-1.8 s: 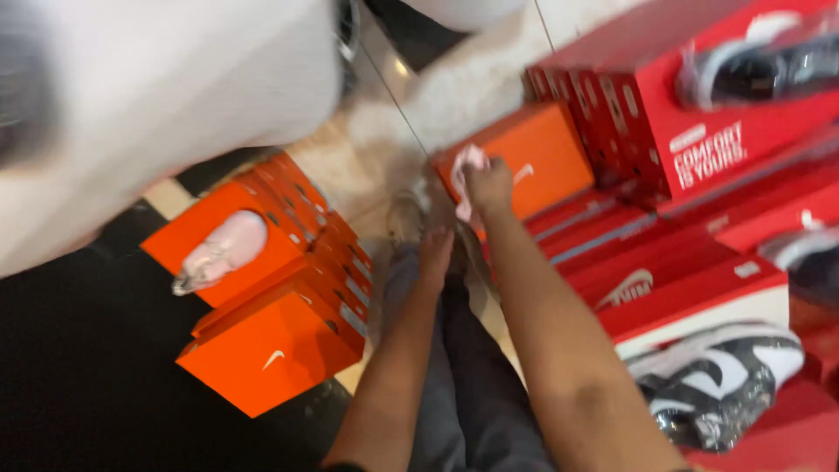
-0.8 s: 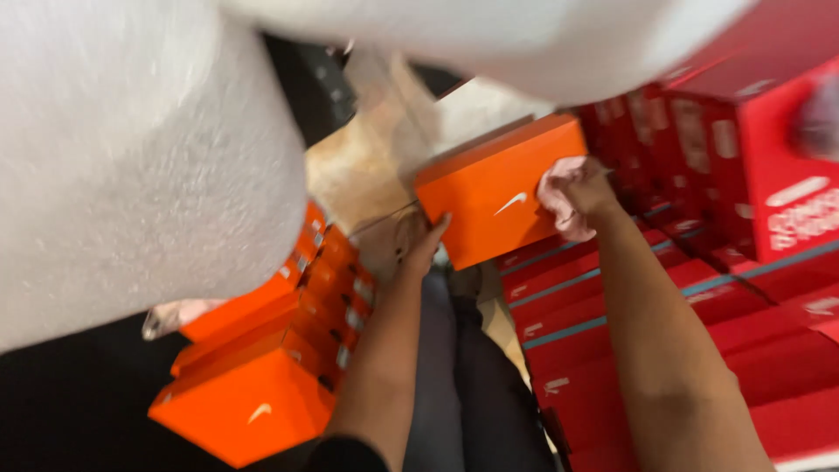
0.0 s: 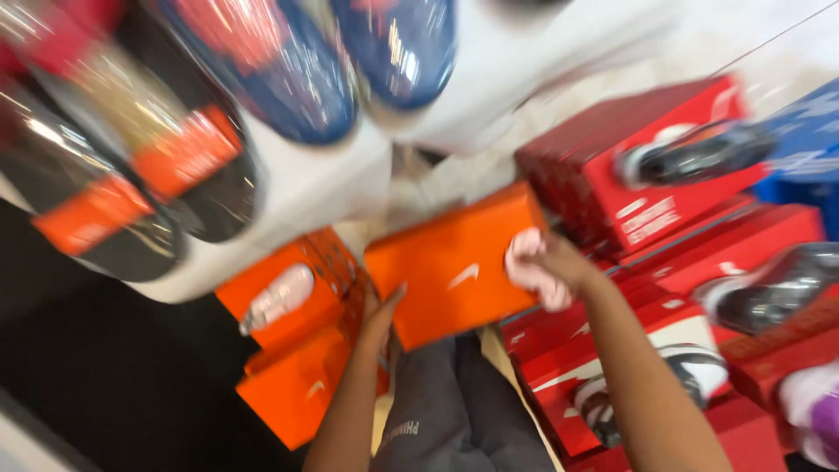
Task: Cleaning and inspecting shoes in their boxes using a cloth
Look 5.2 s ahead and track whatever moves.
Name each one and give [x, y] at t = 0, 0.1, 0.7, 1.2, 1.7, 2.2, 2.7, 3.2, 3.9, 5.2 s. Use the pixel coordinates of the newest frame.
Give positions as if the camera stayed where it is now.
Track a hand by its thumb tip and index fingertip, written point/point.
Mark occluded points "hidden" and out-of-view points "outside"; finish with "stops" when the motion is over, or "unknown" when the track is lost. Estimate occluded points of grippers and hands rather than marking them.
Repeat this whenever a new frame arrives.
pink cloth: [534, 267] [558, 313] outside outside outside outside outside outside outside outside
orange Nike shoebox: [459, 269] [466, 319] outside outside outside outside outside outside outside outside
left hand: [409, 279]/[375, 268] [405, 316]/[365, 291] outside outside outside outside outside outside outside outside
right hand: [517, 254]/[522, 244] [539, 307]/[550, 274] outside outside outside outside outside outside/[837, 390] outside outside

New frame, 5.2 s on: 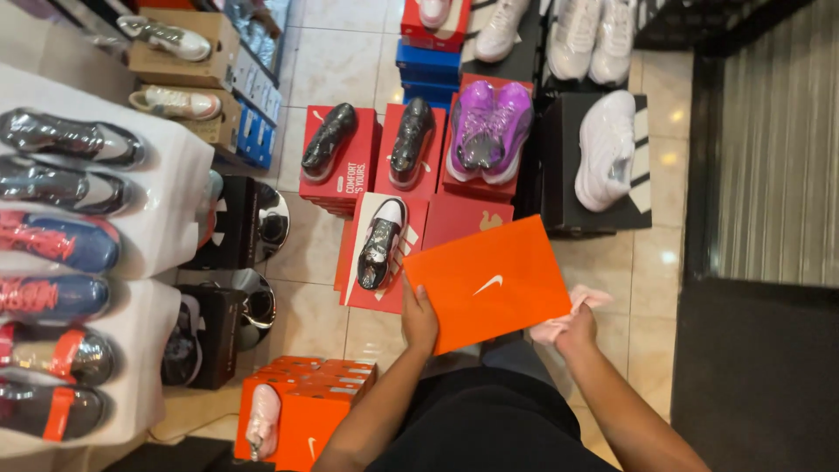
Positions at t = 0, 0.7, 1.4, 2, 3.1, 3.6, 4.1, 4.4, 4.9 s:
pink cloth: [566, 315] [460, 396] [419, 312] [409, 315] [380, 356] [437, 405] [485, 382] [491, 365] [489, 409]
orange Nike shoebox: [486, 283] [488, 293] [475, 279] [464, 269] [468, 317] [469, 313] [486, 333] [474, 337] [501, 329]
left hand: [421, 288]/[406, 271] [423, 306]/[404, 288] [393, 289]/[383, 285] [387, 305]/[387, 297] [392, 365]/[364, 341] [448, 427]/[436, 388] [492, 400]/[476, 355] [470, 408]/[450, 382] [444, 407]/[431, 386]
right hand: [566, 295]/[577, 310] [451, 387]/[442, 388] [506, 272]/[526, 209] [498, 262]/[514, 212] [541, 331]/[518, 318] [537, 349]/[516, 332] [525, 408]/[496, 361] [491, 384]/[473, 354] [512, 433]/[481, 408]

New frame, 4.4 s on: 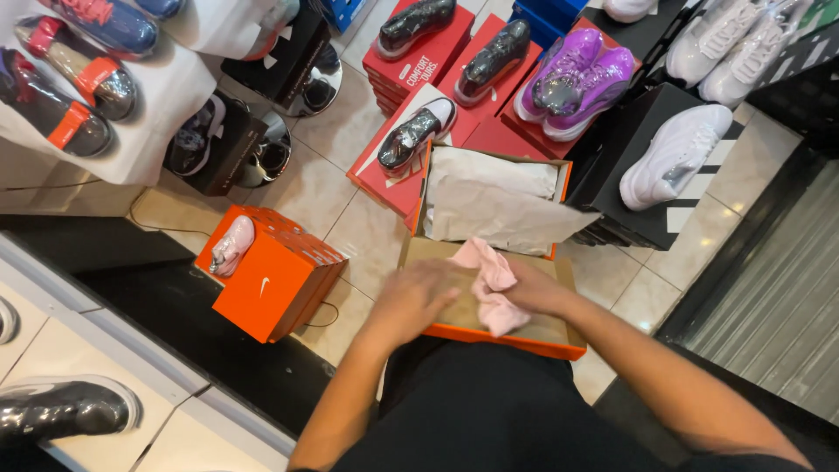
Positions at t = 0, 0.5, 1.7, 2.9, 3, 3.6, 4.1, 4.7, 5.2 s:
pink cloth: [490, 285] [469, 315] [513, 311] [748, 353] [745, 336] [627, 245] [618, 255] [398, 344] [330, 311]
orange Nike shoebox: [493, 246] [516, 264] [516, 267] [527, 244] [531, 220] [529, 218] [505, 237] [350, 351] [294, 346]
left hand: [460, 292]/[451, 270] [427, 300]/[423, 281] [422, 310]/[421, 290] [417, 261]/[437, 249] [416, 237]/[438, 261] [474, 206]/[457, 218] [444, 258]/[431, 253] [306, 386]/[307, 383] [266, 378]/[272, 383]
right hand: [482, 296]/[478, 270] [480, 341]/[461, 313] [517, 332]/[487, 311] [813, 352]/[758, 367] [743, 316]/[712, 330] [594, 226]/[600, 230] [576, 250]/[588, 251] [364, 352]/[365, 314] [308, 325]/[307, 299]

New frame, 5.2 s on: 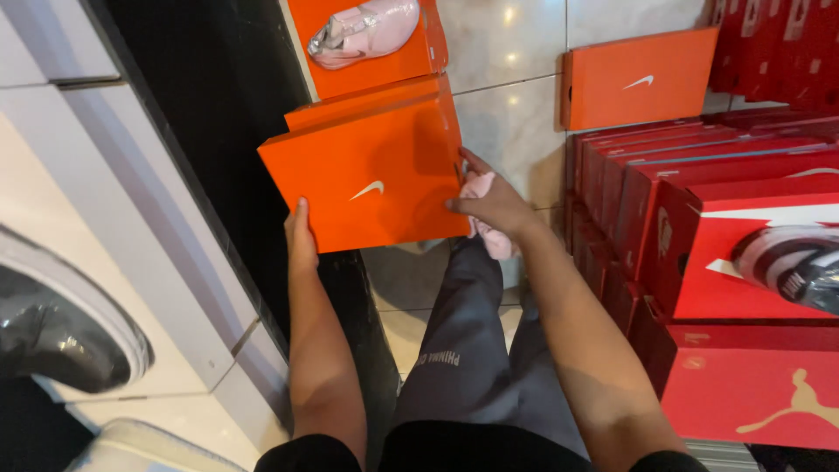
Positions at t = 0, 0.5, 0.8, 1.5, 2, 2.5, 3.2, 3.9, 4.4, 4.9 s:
pink cloth: [486, 216] [462, 202] [462, 197] [531, 186] [557, 149] [537, 100] [649, 101] [627, 106] [617, 104] [652, 102]
orange Nike shoebox: [367, 181] [356, 161] [355, 157] [359, 137] stops
orange Nike shoebox: [638, 81] [638, 81] [638, 81] [638, 81] [638, 81] [638, 81] [638, 81] [577, 83] [562, 75] [597, 48]
left hand: [303, 194]/[300, 194] [285, 171]/[288, 180] [284, 169]/[290, 178] [371, 134]/[340, 107] [548, 128]/[557, 114] [512, 100]/[502, 104] [545, 96]/[534, 99] [544, 103]/[514, 105] [529, 73]/[493, 76] [572, 10]/[530, 25]
right hand: [442, 210]/[457, 152] [427, 188]/[440, 142] [427, 181]/[437, 145] [500, 162]/[526, 131] [565, 120]/[595, 118] [540, 83]/[562, 68] [644, 82]/[659, 75] [627, 80]/[636, 77] [604, 86]/[602, 83] [638, 92]/[638, 88]

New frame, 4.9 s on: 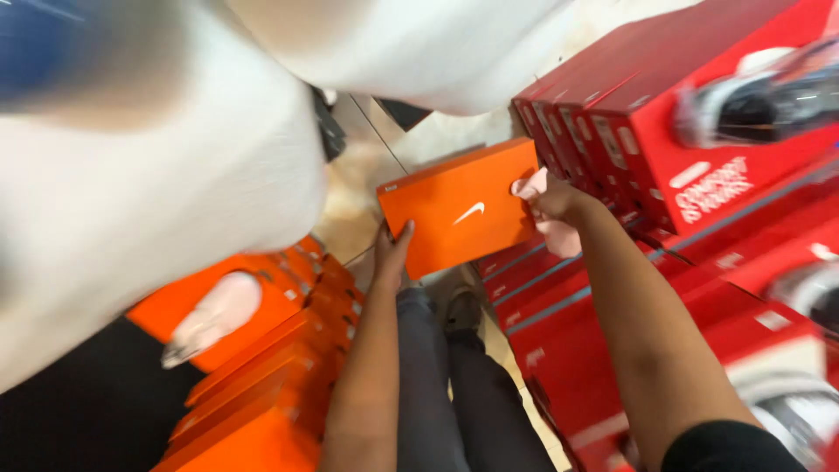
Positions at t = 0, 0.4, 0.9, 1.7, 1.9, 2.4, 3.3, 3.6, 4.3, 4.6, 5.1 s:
pink cloth: [548, 214] [776, 411] outside outside outside outside outside outside outside outside outside
orange Nike shoebox: [463, 208] [592, 422] outside outside outside outside outside outside outside outside outside
left hand: [414, 214]/[388, 214] [426, 398]/[370, 332] outside outside outside outside outside outside outside outside outside
right hand: [529, 211]/[530, 200] [747, 405]/[712, 363] outside outside outside outside outside outside outside outside outside

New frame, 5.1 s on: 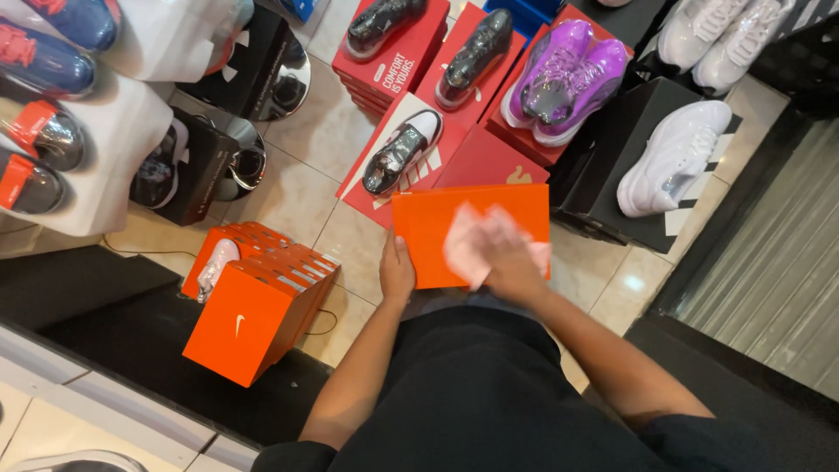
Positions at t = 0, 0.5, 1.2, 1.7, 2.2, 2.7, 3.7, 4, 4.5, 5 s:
pink cloth: [485, 244] [562, 246] [446, 299] [431, 287] [393, 266] [390, 284] [389, 277] [389, 289] [353, 347] [520, 378]
orange Nike shoebox: [471, 236] [475, 235] [477, 230] [454, 250] [463, 267] [465, 261] [459, 254] [462, 252] [495, 329] [491, 377]
left hand: [399, 235]/[396, 223] [402, 227]/[399, 215] [406, 238]/[400, 222] [448, 313]/[427, 268] [378, 260]/[380, 256] [408, 302]/[390, 296] [382, 277]/[382, 268] [388, 287]/[384, 260] [347, 356]/[322, 326] [434, 428]/[419, 413]
right hand: [482, 266]/[470, 234] [556, 235]/[550, 239] [454, 268]/[443, 262] [454, 259]/[421, 274] [493, 259]/[531, 212] [494, 255]/[530, 211] [488, 249]/[525, 208] [505, 237]/[537, 196] [587, 338]/[570, 318] [510, 374]/[498, 352]

